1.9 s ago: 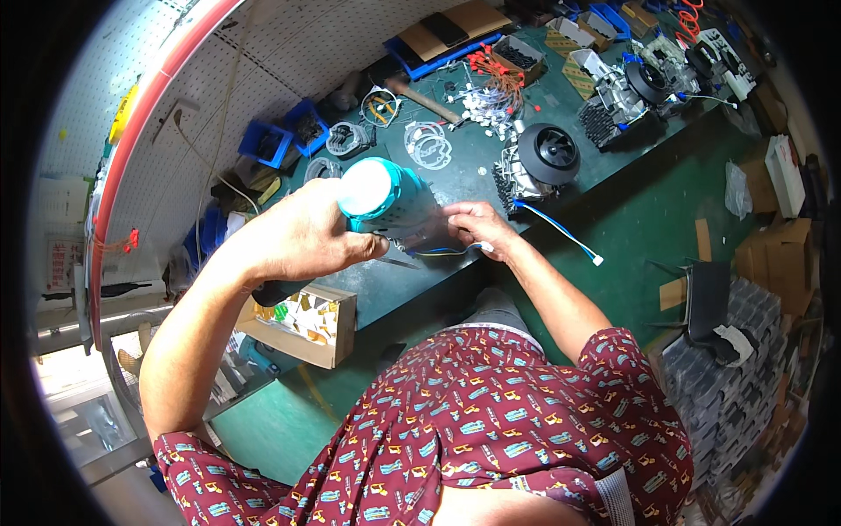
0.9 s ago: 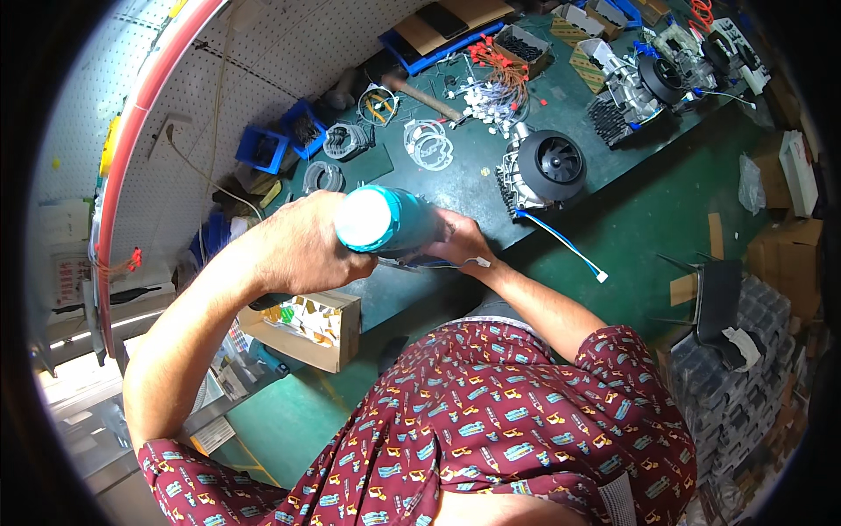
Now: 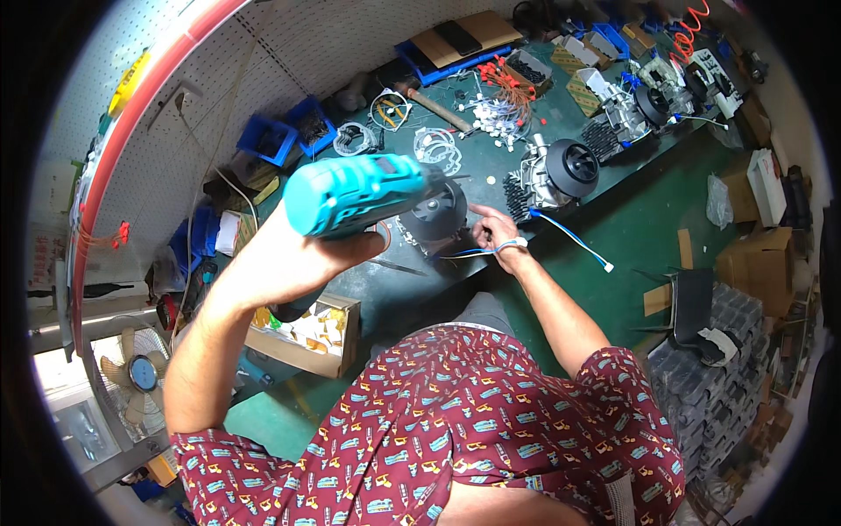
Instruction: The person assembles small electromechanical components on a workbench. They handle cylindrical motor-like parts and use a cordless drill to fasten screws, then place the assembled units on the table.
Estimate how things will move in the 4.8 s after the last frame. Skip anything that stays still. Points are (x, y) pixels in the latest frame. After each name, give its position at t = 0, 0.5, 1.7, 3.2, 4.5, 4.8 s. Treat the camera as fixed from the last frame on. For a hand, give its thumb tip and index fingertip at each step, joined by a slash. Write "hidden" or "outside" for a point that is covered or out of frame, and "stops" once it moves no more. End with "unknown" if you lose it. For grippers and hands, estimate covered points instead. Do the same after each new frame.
teal cordless drill: (352, 200) (268, 304) (286, 298) (306, 215) (404, 375) (534, 324)
metal motor unit with black fan: (434, 218) (434, 218) (434, 218) (412, 220) (434, 218) (434, 218)
left hand: (381, 246)/(390, 198) (292, 325)/(294, 310) (308, 320)/(306, 303) (318, 256)/(329, 217) (444, 396)/(429, 359) (560, 348)/(555, 320)
right hand: (480, 224)/(472, 208) (445, 287)/(439, 279) (393, 228)/(387, 223) (422, 246)/(436, 213) (557, 299)/(549, 290) (625, 267)/(622, 259)

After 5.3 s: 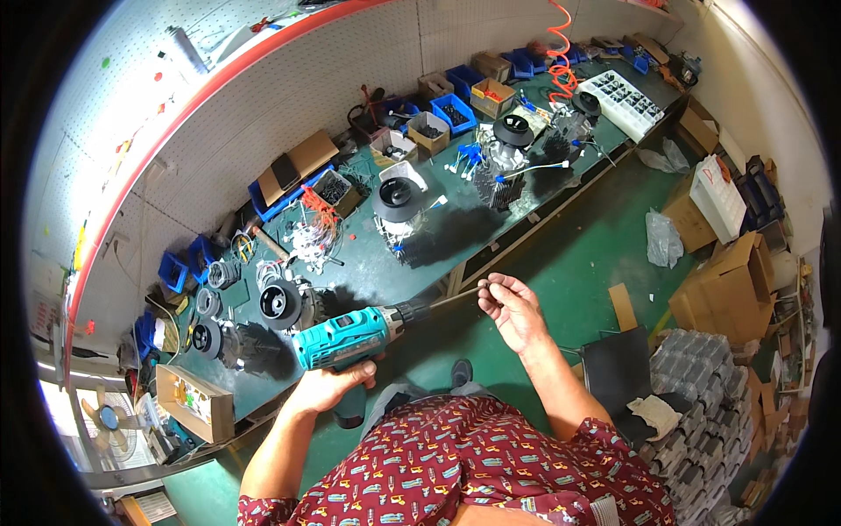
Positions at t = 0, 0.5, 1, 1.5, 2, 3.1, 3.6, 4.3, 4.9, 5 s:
teal cordless drill: (344, 341) (327, 255) (314, 186) (338, 160) (352, 160) (358, 155) (284, 263) (322, 342) (331, 339) (332, 334)
left hand: (372, 370)/(373, 350) (348, 279)/(353, 269) (337, 205)/(333, 197) (355, 176)/(344, 172) (368, 177)/(361, 171) (380, 171)/(368, 161) (317, 273)/(307, 264) (354, 354)/(342, 338) (355, 347)/(348, 346) (355, 343)/(349, 341)
right hand: (496, 287)/(492, 279) (484, 227)/(477, 227) (427, 191)/(417, 189) (413, 211)/(393, 208) (405, 225)/(395, 214) (404, 222)/(399, 211) (459, 242)/(452, 240) (406, 262)/(402, 261) (395, 254)/(383, 258) (395, 255)/(384, 257)

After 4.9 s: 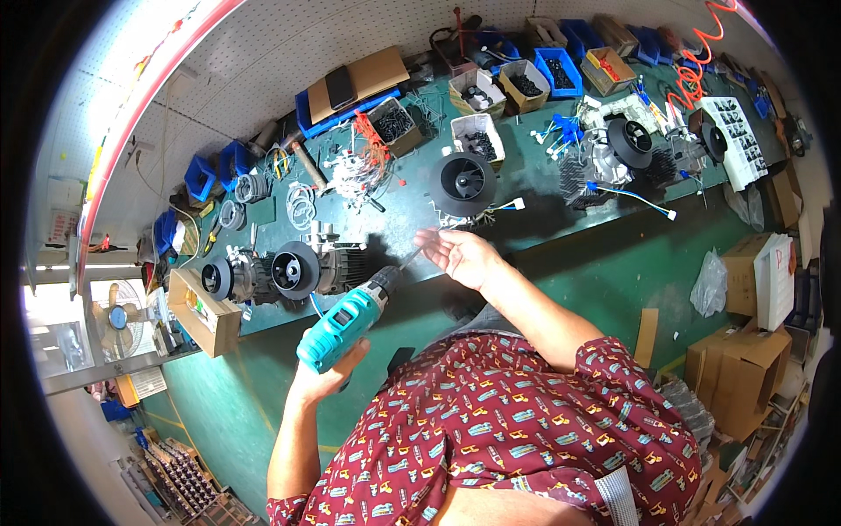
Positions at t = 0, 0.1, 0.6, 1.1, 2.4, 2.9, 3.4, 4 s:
teal cordless drill: (342, 327) (343, 324) (364, 234) (392, 202) (386, 333) (389, 343) (330, 322) (308, 277)
left hand: (365, 343)/(359, 339) (367, 341)/(361, 335) (368, 277)/(370, 250) (384, 247)/(394, 216) (407, 361)/(395, 336) (412, 356)/(400, 346) (358, 348)/(349, 315) (342, 301)/(336, 282)
right hand: (442, 230)/(428, 229) (442, 231)/(429, 229) (490, 219)/(495, 214) (487, 225)/(491, 219) (396, 138)/(391, 132) (398, 131)/(392, 131) (457, 89)/(453, 86) (506, 209)/(501, 206)

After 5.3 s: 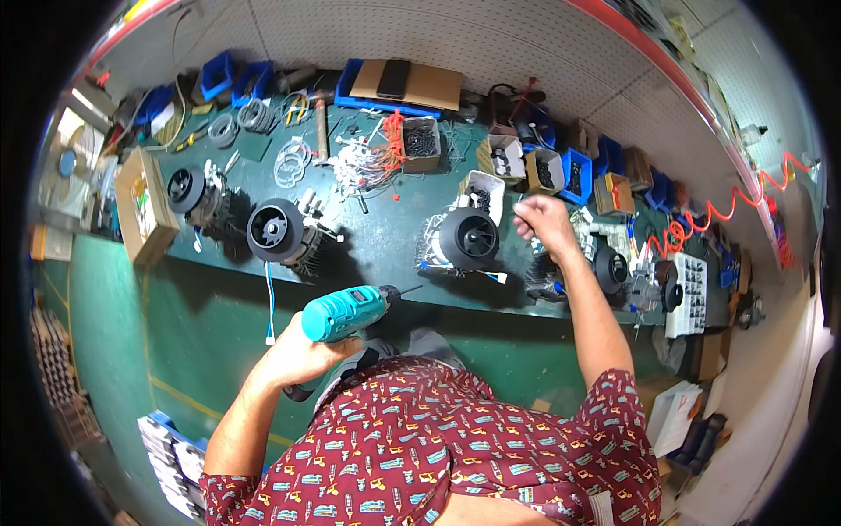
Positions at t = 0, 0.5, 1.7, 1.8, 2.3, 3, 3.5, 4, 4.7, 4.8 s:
teal cordless drill: (346, 313) (336, 321) (327, 343) (327, 343) (334, 332) (360, 349) (393, 337) (462, 332) (592, 303) (596, 299)
handful of small black screws: hidden hidden hidden hidden hidden (438, 135) (517, 255) (587, 364) (631, 307) (628, 303)
left hand: (356, 347)/(368, 308) (354, 349)/(356, 314) (350, 365)/(347, 341) (351, 370)/(345, 352) (347, 360)/(347, 337) (379, 376)/(375, 354) (398, 368)/(407, 348) (474, 374)/(478, 348) (598, 335)/(588, 312) (601, 332)/(592, 307)
right hand: (517, 209)/(516, 212) (453, 212)/(444, 213) (402, 164)/(399, 150) (398, 159)/(395, 151) (407, 146)/(403, 146) (443, 117)/(440, 120) (523, 240)/(519, 240) (595, 351)/(591, 344) (637, 293)/(628, 288) (633, 288)/(625, 284)

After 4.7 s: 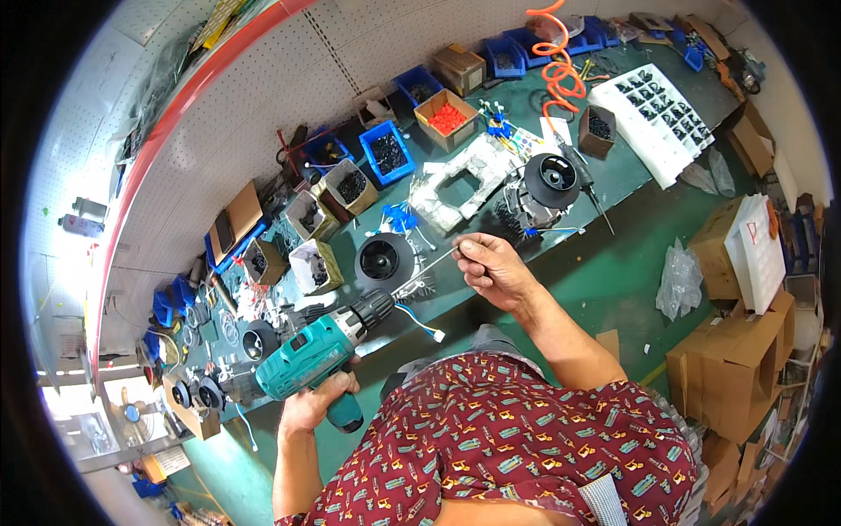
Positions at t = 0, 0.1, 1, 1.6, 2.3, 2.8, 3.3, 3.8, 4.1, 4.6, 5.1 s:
teal cordless drill: (309, 358) (307, 353) (285, 227) (319, 214) (324, 204) (337, 215) (339, 215) (327, 214) (244, 298) (271, 380) (276, 383)
handful of small black screws: (476, 266) (473, 261) (444, 241) hidden hidden hidden hidden hidden (468, 295) (409, 325) (403, 325)
left hand: (344, 379)/(344, 352) (343, 375)/(341, 347) (309, 260)/(310, 249) (339, 253)/(334, 234) (345, 245)/(341, 224) (346, 258)/(354, 222) (353, 253)/(359, 224) (346, 257)/(344, 229) (272, 329)/(267, 303) (296, 402)/(296, 383) (299, 406)/(298, 384)
right hand: (465, 246)/(455, 246) (459, 242)/(451, 244) (429, 231)/(420, 229) (409, 245)/(403, 243) (414, 255)/(402, 245) (409, 262)/(407, 248) (408, 262)/(405, 248) (416, 253)/(413, 244) (456, 281)/(452, 275) (402, 311)/(398, 308) (393, 309)/(392, 307)

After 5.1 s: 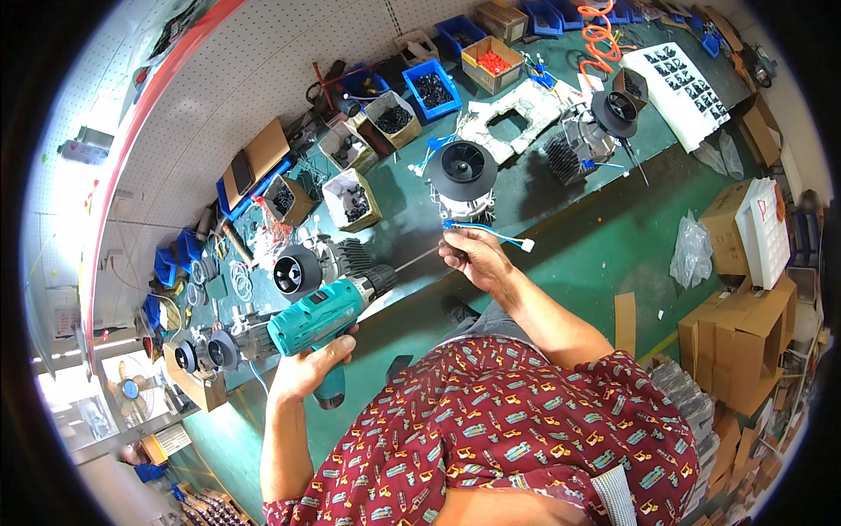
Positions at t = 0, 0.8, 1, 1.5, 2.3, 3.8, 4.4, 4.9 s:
teal cordless drill: (319, 317) (328, 308) (328, 305) (341, 210) (402, 166) (384, 179) (346, 243) (368, 267)
metal motor unit with black fan: (464, 184) (464, 184) (464, 184) (464, 184) (465, 186) (482, 146) (410, 194) (449, 178)
handful of small black screws: (459, 254) (451, 246) (449, 246) (469, 234) (500, 215) hidden hidden (475, 210)
left hand: (350, 344)/(346, 318) (356, 330)/(352, 305) (357, 325)/(351, 298) (363, 259)/(362, 225) (398, 221)/(413, 184) (418, 226)/(420, 184) (377, 281)/(375, 238) (394, 294)/(386, 261)
right hand: (450, 235)/(447, 235) (442, 227)/(435, 226) (440, 228)/(431, 225) (470, 235)/(471, 232) (488, 216)/(495, 212) (499, 187)/(489, 168) (448, 224)/(428, 210) (473, 217)/(453, 200)

